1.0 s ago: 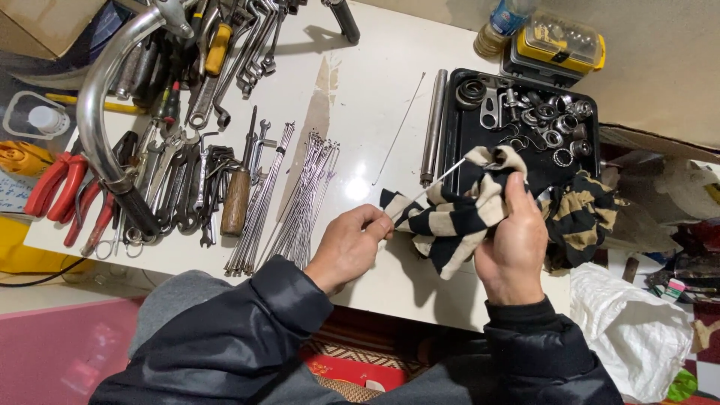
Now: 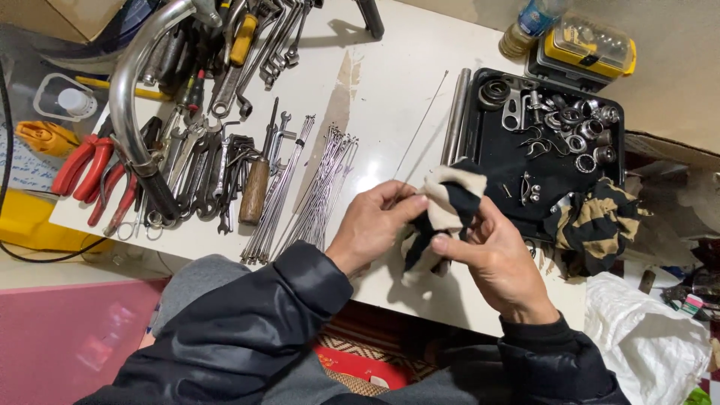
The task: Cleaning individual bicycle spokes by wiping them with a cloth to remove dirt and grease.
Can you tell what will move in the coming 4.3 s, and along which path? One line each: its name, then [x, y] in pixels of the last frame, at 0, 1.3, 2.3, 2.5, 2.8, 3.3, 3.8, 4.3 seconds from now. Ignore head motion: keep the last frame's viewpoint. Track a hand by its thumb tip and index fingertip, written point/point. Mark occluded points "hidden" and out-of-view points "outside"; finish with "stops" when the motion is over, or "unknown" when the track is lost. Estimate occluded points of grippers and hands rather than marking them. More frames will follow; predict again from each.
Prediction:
black and cream striped cloth: [446, 214] [424, 200] [409, 237] [394, 232] [402, 236] [434, 211] [448, 226] [467, 208]
thin metal bicycle spoke: hidden [308, 81] [378, 81] [363, 87] [368, 81] [380, 76] [418, 127] [470, 172]
left hand: [428, 201]/[423, 198] [337, 127]/[340, 125] [385, 174]/[376, 155] [381, 165]/[372, 148] [383, 173]/[373, 142] [358, 153]/[360, 148] [389, 185]/[388, 183] [433, 221]/[449, 232]
right hand: [430, 242]/[445, 185] [521, 220]/[510, 195] [419, 258]/[441, 198] [415, 266]/[423, 232] [459, 239]/[453, 232] [512, 203]/[512, 192] [488, 224]/[474, 210] [523, 205]/[481, 199]

